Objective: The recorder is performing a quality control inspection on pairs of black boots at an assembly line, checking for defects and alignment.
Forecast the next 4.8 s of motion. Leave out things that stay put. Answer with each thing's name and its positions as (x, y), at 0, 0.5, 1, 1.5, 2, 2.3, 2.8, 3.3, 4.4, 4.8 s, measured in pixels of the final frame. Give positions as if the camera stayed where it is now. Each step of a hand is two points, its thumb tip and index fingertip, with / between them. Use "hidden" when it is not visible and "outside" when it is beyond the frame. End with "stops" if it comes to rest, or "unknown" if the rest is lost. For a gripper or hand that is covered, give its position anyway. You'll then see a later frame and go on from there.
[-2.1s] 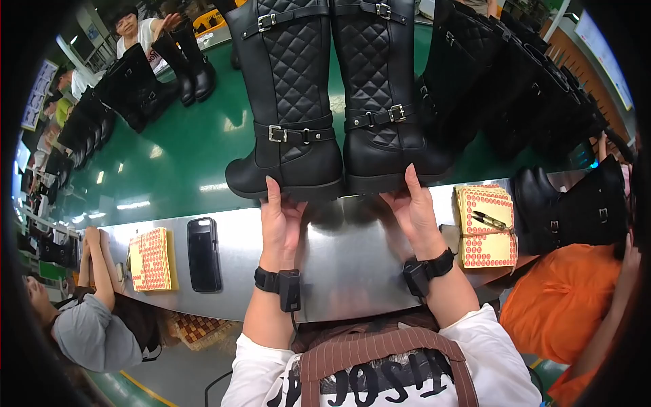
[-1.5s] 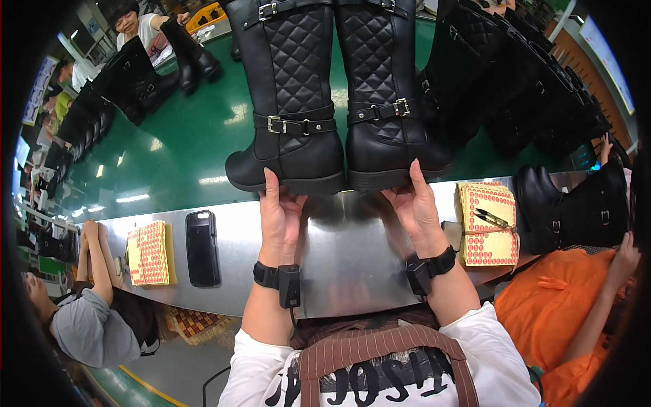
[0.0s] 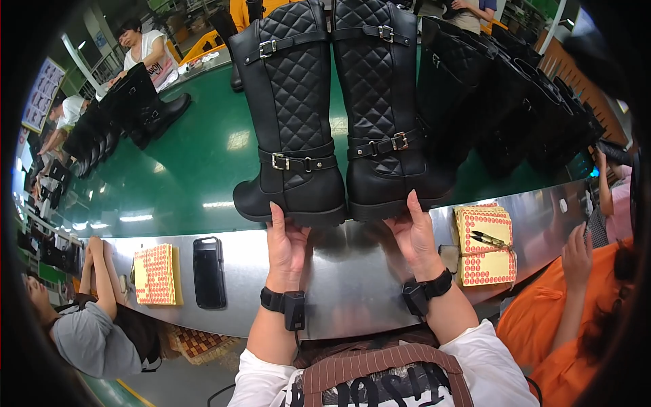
black quilted buckle boot: (290, 127) (303, 116) (353, 154) (335, 96) (296, 122) (300, 65) (301, 52) (287, 47) stops
black quilted buckle boot: (382, 117) (371, 100) (410, 203) (344, 43) (297, 105) (308, 39) (316, 38) (321, 42) stops
black quilted buckle boot: (448, 97) (448, 97) (448, 97) (448, 97) (448, 97) (448, 97) (448, 97) (448, 97) (448, 97) (407, 90)
black quilted buckle boot: (488, 112) (488, 112) (488, 112) (488, 112) (488, 112) (488, 112) (488, 112) (488, 112) (488, 112) (441, 124)
left hand: (270, 205)/(285, 193) (274, 202)/(313, 186) (321, 226)/(333, 202) (268, 208)/(281, 200) (277, 214)/(286, 211) (279, 219)/(287, 218) (275, 225)/(282, 222) (274, 214)/(281, 212) (273, 211)/(281, 209) (274, 208)/(283, 207)
right hand: (413, 192)/(398, 185) (406, 203)/(377, 191) (404, 242)/(387, 182) (332, 146)/(344, 112) (303, 153)/(323, 130) (307, 80)/(322, 72) (304, 104)/(314, 80) (330, 206)/(332, 189) (480, 124)/(512, 64) (423, 75)/(445, 63)

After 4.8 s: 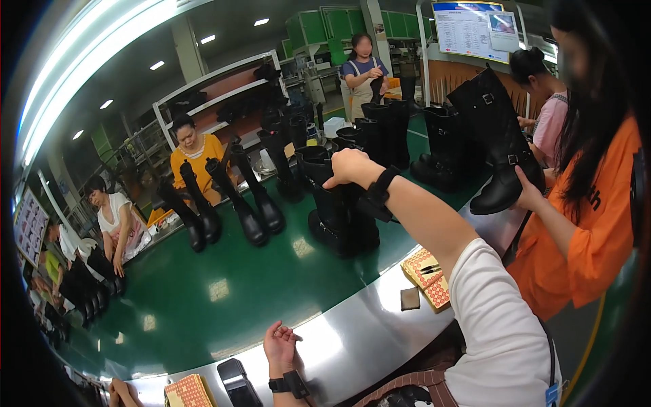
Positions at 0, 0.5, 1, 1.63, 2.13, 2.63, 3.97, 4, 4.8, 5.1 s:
black quilted buckle boot: (325, 203) (285, 292) (274, 324) (279, 327) (271, 328) (269, 327) (270, 322) (273, 321) (299, 353) (261, 345)
black quilted buckle boot: (358, 214) (331, 253) (363, 271) (375, 261) stops
left hand: (273, 325)/(279, 322) (362, 326)/(321, 299) (321, 368)/(311, 344) (301, 368)/(273, 349) (285, 356)/(267, 356) (291, 365)/(274, 363) (191, 308)/(182, 279) (178, 321)/(167, 290) outside (294, 386)/(273, 379)
right hand: (327, 191)/(340, 171) (330, 332)/(321, 305) (392, 345)/(399, 278) (380, 329)/(377, 305) (382, 330)/(379, 305) (339, 311)/(296, 318) (300, 359)/(280, 345) (305, 363)/(286, 344) (343, 386)/(288, 312) (402, 317)/(408, 259)

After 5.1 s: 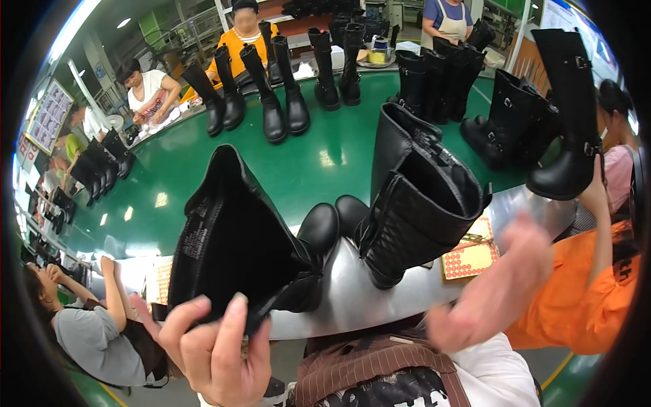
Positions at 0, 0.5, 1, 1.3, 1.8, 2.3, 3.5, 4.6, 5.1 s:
black quilted buckle boot: (249, 249) (241, 248) (241, 248) (248, 256) (220, 236) (227, 254) (230, 247) (225, 244) (225, 244)
black quilted buckle boot: (412, 198) (437, 218) (387, 225) (401, 207) (427, 195) (428, 205) (428, 205) (424, 198) (409, 198)
left hand: (259, 322)/(234, 309) (379, 225)/(336, 175) (276, 263)/(250, 256) (245, 279)/(240, 277) (252, 269)/(239, 259) (298, 303)/(256, 289) (299, 300)/(272, 288) (376, 264)/(377, 278) (366, 276)/(391, 273)
right hand: (424, 293)/(477, 223) (477, 287)/(477, 285) (445, 263)/(481, 255) (407, 259)/(424, 212) (414, 236)/(422, 219) (332, 294)/(334, 285) (307, 282)/(310, 275) (390, 276)/(394, 260) (378, 279)/(383, 253)

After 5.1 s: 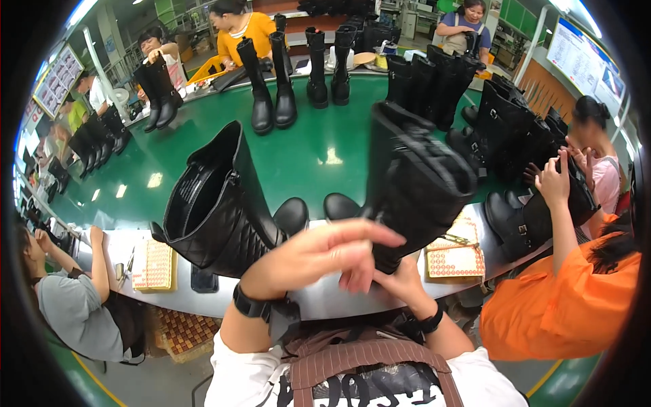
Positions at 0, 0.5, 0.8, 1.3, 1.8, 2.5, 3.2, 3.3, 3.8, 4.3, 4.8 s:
black quilted buckle boot: (224, 214) (230, 212) (241, 239) (250, 243) (252, 244) (252, 248) (220, 256) (220, 256) (182, 257) (371, 183) (270, 160)
black quilted buckle boot: (407, 193) (409, 195) (407, 218) (400, 218) (397, 217) (398, 219) (429, 220) (430, 220) (286, 252) (420, 236) (390, 153)
left hand: (366, 247)/(388, 252) (287, 280)/(272, 258) (291, 266)/(293, 248) (288, 266)/(305, 249) (287, 270)/(305, 251) (289, 276)/(305, 257) (260, 309)/(261, 282) (259, 307)/(258, 281) (338, 282)/(320, 247) (303, 239)/(300, 217) (285, 239)/(314, 229)
right hand: (369, 269)/(376, 245) (368, 271)/(373, 245) (384, 254)/(364, 247) (384, 253)/(354, 250) (385, 257)/(354, 250) (385, 262)/(354, 256) (422, 277)/(396, 246) (418, 277)/(400, 247) (368, 227)/(370, 195) (389, 220)/(357, 218) (387, 216)/(354, 221)

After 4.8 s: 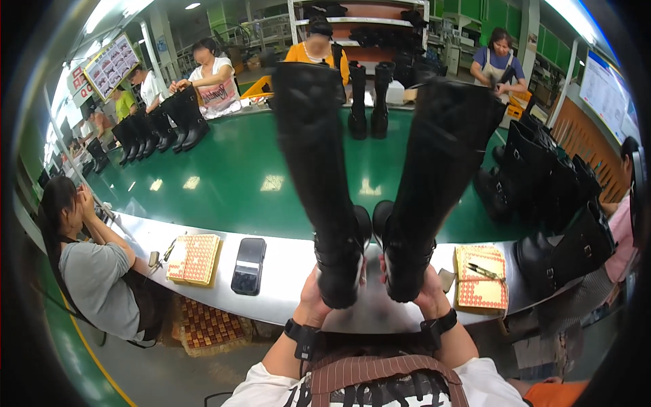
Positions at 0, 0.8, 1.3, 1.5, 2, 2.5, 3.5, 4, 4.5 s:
black quilted buckle boot: (323, 183) (321, 179) (328, 181) (329, 180) (327, 179) (353, 206) (345, 207) (247, 207) (211, 108)
black quilted buckle boot: (427, 188) (407, 183) (404, 182) (410, 171) (412, 169) (404, 227) (392, 220) (294, 205) (245, 121)
left hand: (326, 255)/(353, 249) (306, 260)/(323, 248) (308, 261)/(322, 249) (310, 262)/(320, 250) (310, 266)/(317, 251) (332, 266)/(352, 259) (392, 279)/(370, 246) (299, 235)/(294, 234) (244, 123)/(233, 125)
right hand: (418, 245)/(389, 246) (432, 253)/(409, 245) (427, 255)/(409, 247) (426, 255)/(408, 247) (429, 257)/(411, 248) (399, 301)/(410, 237) (418, 257)/(405, 246) (415, 259)/(396, 250) (411, 267)/(395, 273)

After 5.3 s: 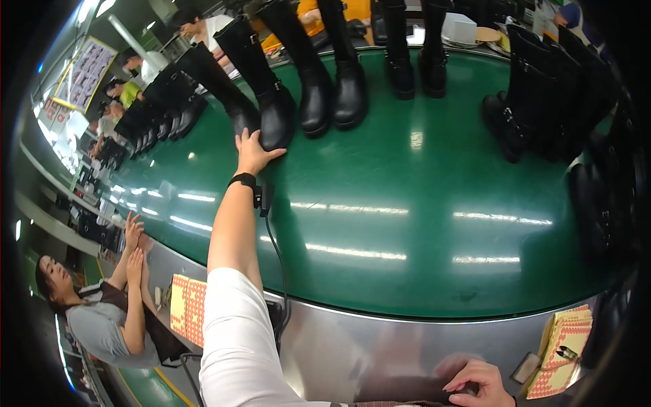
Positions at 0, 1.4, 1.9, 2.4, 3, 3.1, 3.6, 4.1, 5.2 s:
black quilted buckle boot: (226, 94) (202, 88) stops
black quilted buckle boot: (264, 86) (198, 55) stops
pair of black buckle boots: (524, 97) (506, 100) (337, 111) (256, 182) (252, 184) (256, 183) (252, 182) (221, 225) (221, 225)
black quilted buckle boot: (565, 102) (565, 102) (565, 102) (565, 102) (565, 102) (565, 102) (561, 89) outside (372, 336)
black quilted buckle boot: (590, 102) (590, 102) (590, 102) (590, 102) (590, 102) (590, 102) (582, 121) hidden (550, 320)
left hand: (281, 154)/(256, 131) (532, 72)/(516, 46) (309, 55)/(286, 36) (223, 154)/(202, 144) (213, 167)/(193, 161) (211, 167)/(193, 163) (202, 177)/(184, 163) outside/(468, 368) outside
right hand: (450, 397)/(453, 387) (444, 372)/(437, 366) (445, 356)/(443, 353) (461, 390)/(461, 383) (583, 77)/(588, 42) (580, 63)/(586, 39) (563, 58)/(564, 42) unknown

